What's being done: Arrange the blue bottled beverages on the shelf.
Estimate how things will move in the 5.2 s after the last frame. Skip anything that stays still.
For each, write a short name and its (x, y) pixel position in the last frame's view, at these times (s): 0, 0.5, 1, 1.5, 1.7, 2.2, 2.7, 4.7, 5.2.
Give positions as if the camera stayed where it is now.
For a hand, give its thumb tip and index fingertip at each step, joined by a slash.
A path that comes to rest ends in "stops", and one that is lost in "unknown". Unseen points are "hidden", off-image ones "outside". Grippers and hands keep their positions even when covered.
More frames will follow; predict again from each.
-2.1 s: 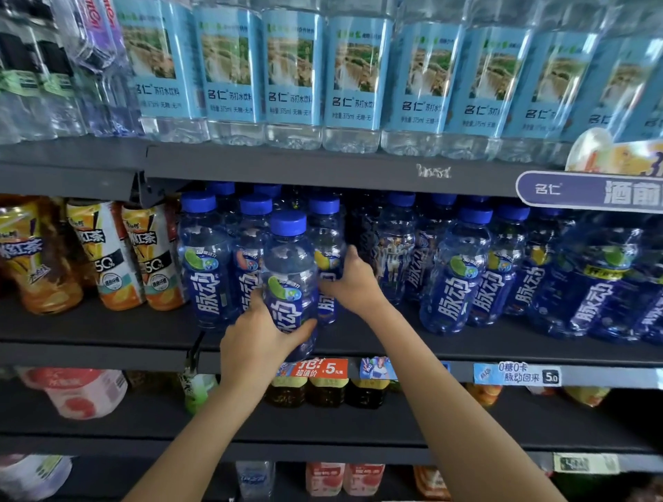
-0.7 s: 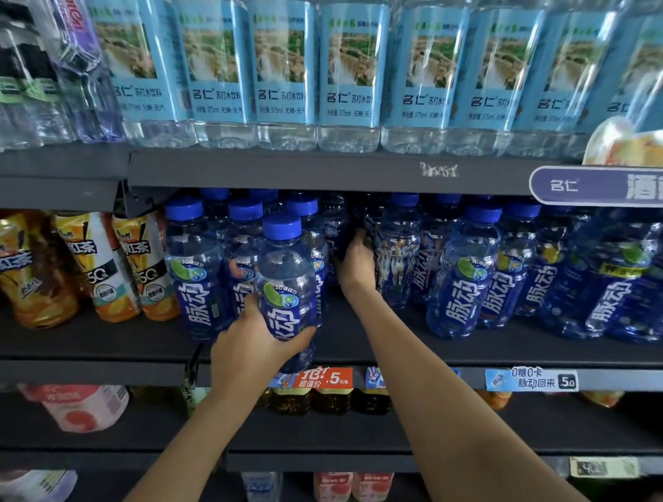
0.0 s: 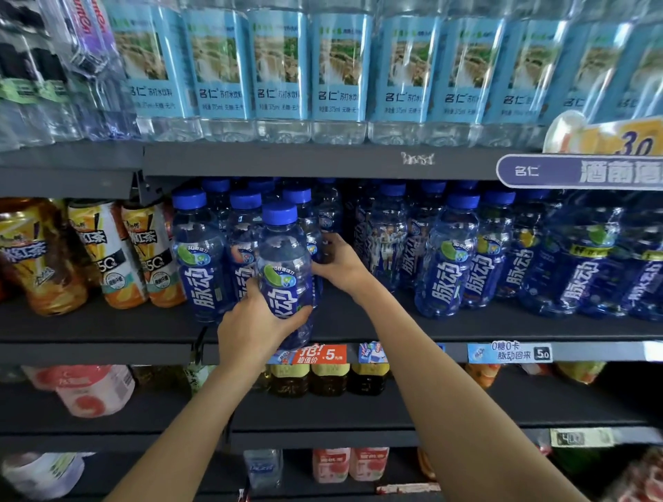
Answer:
blue lime drink bottle: (284, 273) (287, 273) (288, 271) (332, 258) stops
blue lime drink bottle: (199, 259) (199, 259) (199, 259) (199, 259) (199, 259) (198, 253) (179, 252) stops
blue peach drink bottle: (246, 254) (246, 254) (246, 254) (246, 254) (246, 254) (250, 257) (231, 270) (204, 288) (131, 293)
blue yellow-fruit drink bottle: (305, 243) (329, 238) (328, 237) (316, 227) stops
blue lime drink bottle: hidden hidden hidden hidden hidden hidden hidden (250, 222) (272, 220)
left hand: (309, 300)/(260, 279) (310, 299)/(260, 278) (311, 298)/(259, 278) (353, 288)/(304, 273) (330, 294)/(293, 269) (215, 282)/(173, 259) (225, 300)/(189, 258) (219, 313)/(184, 276) (160, 317)/(114, 285)
right hand: (299, 264)/(316, 237) (313, 258)/(339, 236) (318, 264)/(348, 242) (321, 269)/(343, 239) (327, 271)/(349, 236) (234, 279)/(275, 239) (216, 294)/(251, 255) (247, 265)/(246, 238) (276, 217)/(291, 220)

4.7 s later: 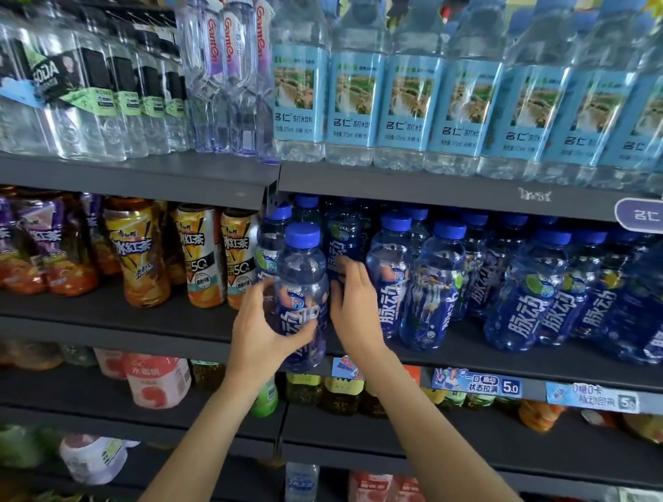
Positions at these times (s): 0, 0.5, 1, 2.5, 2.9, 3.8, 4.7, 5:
blue lime drink bottle: (273, 259) (273, 259) (273, 259) (273, 259) (273, 259) (279, 262) (296, 266) (297, 267)
blue peach drink bottle: (301, 297) (240, 295) (253, 289) (328, 283) (329, 277) (346, 276) stops
blue peach drink bottle: (390, 274) (390, 274) (390, 274) (390, 274) (360, 251) (360, 223) stops
left hand: (311, 323)/(281, 283) (260, 320)/(223, 286) (274, 316)/(239, 281) (345, 297)/(308, 273) (342, 294)/(307, 268) (296, 290)/(269, 263) (309, 295)/(268, 274) (358, 306)/(332, 272)
right hand: (338, 279)/(337, 253) (352, 235)/(362, 239) (331, 276)/(355, 245) (369, 287)/(383, 250) (348, 282)/(364, 266) (333, 299)/(361, 258) (339, 301)/(366, 273) (442, 276)/(480, 247)

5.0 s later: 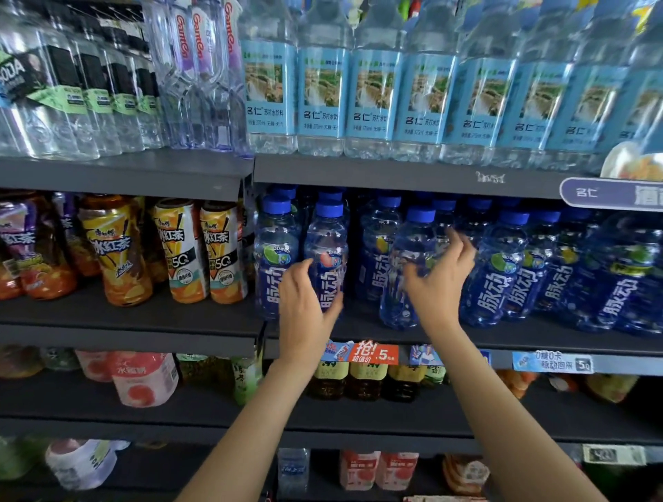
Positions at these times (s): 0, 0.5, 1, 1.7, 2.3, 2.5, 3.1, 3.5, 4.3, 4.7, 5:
blue lime drink bottle: (409, 268) (387, 266) (383, 266) (389, 262) stops
blue lime drink bottle: (494, 268) (494, 268) (494, 268) (445, 271) (435, 270) (436, 268) (443, 267) (453, 265) stops
blue yellow-fruit drink bottle: (530, 264) (530, 264) (530, 264) (530, 264) (530, 264) (530, 264) (530, 264) (530, 264) (530, 264) (523, 262) (470, 268)
blue peach drink bottle: (440, 247) (440, 247) (440, 247) (440, 247) (440, 247) (440, 247) (440, 247) (460, 247) (572, 236) stops
left hand: (336, 290)/(310, 260) (328, 286)/(300, 254) (332, 288)/(316, 264) (394, 287)/(371, 245) (401, 300)/(390, 259) (395, 301)/(400, 260) (393, 304)/(393, 266) (440, 287)/(418, 238) (436, 286)/(415, 241) (438, 287)/(413, 242) (433, 288)/(413, 242)
right hand: (413, 259)/(446, 229) (366, 289)/(405, 271) (372, 283)/(407, 266) (424, 288)/(461, 261) (408, 294)/(437, 256) (407, 292)/(429, 261) (415, 294)/(437, 263) (453, 267)/(482, 247) (468, 270)/(484, 241) (502, 274)/(546, 257) (453, 287)/(490, 260)

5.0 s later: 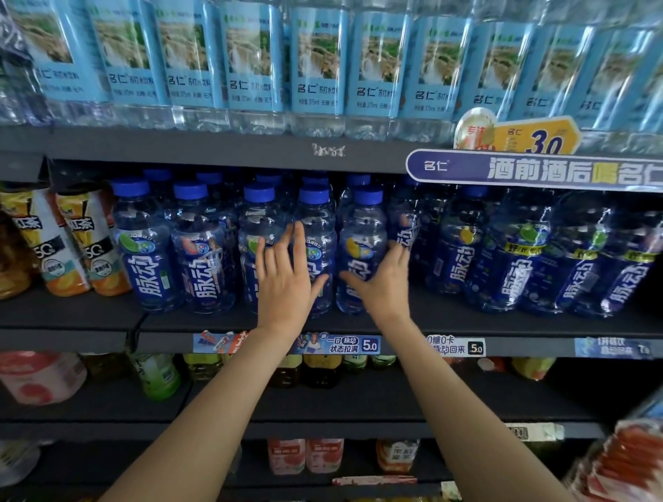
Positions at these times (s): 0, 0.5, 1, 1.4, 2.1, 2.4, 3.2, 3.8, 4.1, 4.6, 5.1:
blue yellow-fruit drink bottle: (460, 241) (460, 241) (460, 241) (460, 241) (465, 235) (457, 237) (404, 251) stops
left hand: (321, 273)/(289, 224) (321, 274)/(290, 228) (340, 261)/(308, 224) (357, 271)/(336, 218) (356, 274)/(334, 230) (356, 275)/(336, 231) (355, 308)/(339, 275) (372, 284)/(332, 266) (365, 291)/(342, 284) (372, 300)/(356, 291) (375, 295)/(358, 275)
right hand: (343, 271)/(386, 242) (335, 270)/(383, 241) (378, 248)/(399, 237) (389, 248)/(417, 235) (436, 228)/(475, 201) (448, 229)/(479, 187) (386, 289)/(421, 260) (380, 286)/(415, 271) (381, 287)/(415, 272) (381, 282)/(416, 265) (381, 281)/(416, 268)

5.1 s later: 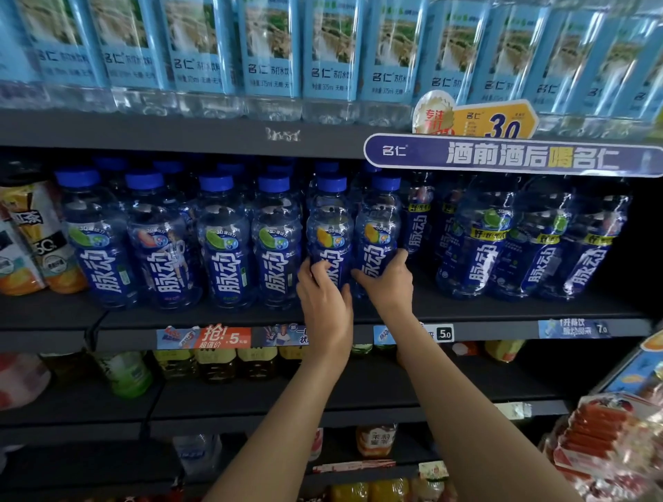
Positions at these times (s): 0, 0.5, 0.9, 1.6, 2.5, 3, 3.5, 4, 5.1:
blue yellow-fruit drink bottle: (330, 239) (329, 239) (328, 237) (326, 237) (328, 239) (324, 244) (328, 242) (327, 238) (296, 259)
blue yellow-fruit drink bottle: (378, 237) (379, 236) (379, 236) (379, 236) (379, 236) (379, 236) (401, 234) (418, 233) (418, 233)
blue peach drink bottle: hidden hidden hidden hidden hidden hidden hidden (339, 198) (323, 216)
left hand: (343, 284)/(327, 265) (284, 280)/(255, 268) (284, 275)/(253, 268) (237, 276)/(204, 263) (183, 280)/(141, 265) (247, 267)/(228, 244) (342, 272)/(296, 253) (334, 268)/(297, 261) (324, 283)/(275, 258)
right hand: (351, 270)/(386, 257) (305, 268)/(355, 243) (313, 266)/(354, 246) (269, 270)/(304, 232) (309, 272)/(345, 257) (325, 252)/(359, 245) (379, 260)/(417, 246) (365, 247)/(375, 232) (319, 247)/(339, 243)

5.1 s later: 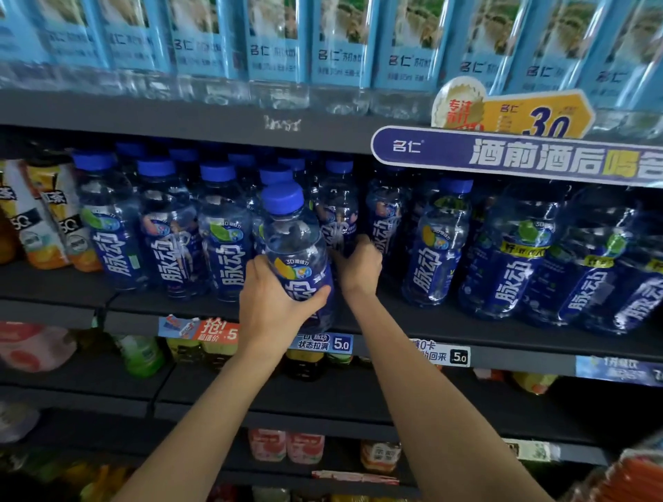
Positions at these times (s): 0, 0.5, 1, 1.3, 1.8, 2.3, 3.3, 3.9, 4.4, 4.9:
blue yellow-fruit drink bottle: (298, 260) (330, 250) (334, 244) (336, 242) (331, 237) stops
blue yellow-fruit drink bottle: (437, 242) (437, 242) (431, 244) (400, 250) (371, 260) (353, 269) (392, 243) (383, 244) stops
blue peach drink bottle: (338, 215) (344, 192) hidden hidden hidden hidden hidden hidden hidden hidden
blue peach drink bottle: (384, 219) (384, 219) (384, 219) (384, 219) (384, 219) (386, 220) (393, 190) hidden hidden hidden
left hand: (327, 288)/(279, 257) (350, 273)/(302, 250) (344, 289)/(299, 254) (348, 287)/(313, 261) (388, 290)/(338, 257) (375, 304)/(325, 265) (400, 286)/(362, 252) (339, 283)/(303, 264) (336, 280)/(308, 267) (388, 284)/(351, 256)
right hand: (331, 248)/(354, 245) (391, 240)/(402, 220) (404, 267)/(449, 255) (368, 274)/(418, 259) (407, 248)/(413, 242) (372, 250)/(393, 248) (387, 301)/(397, 271) (361, 285)/(404, 248) (370, 282)/(388, 258) (426, 253)/(450, 247)

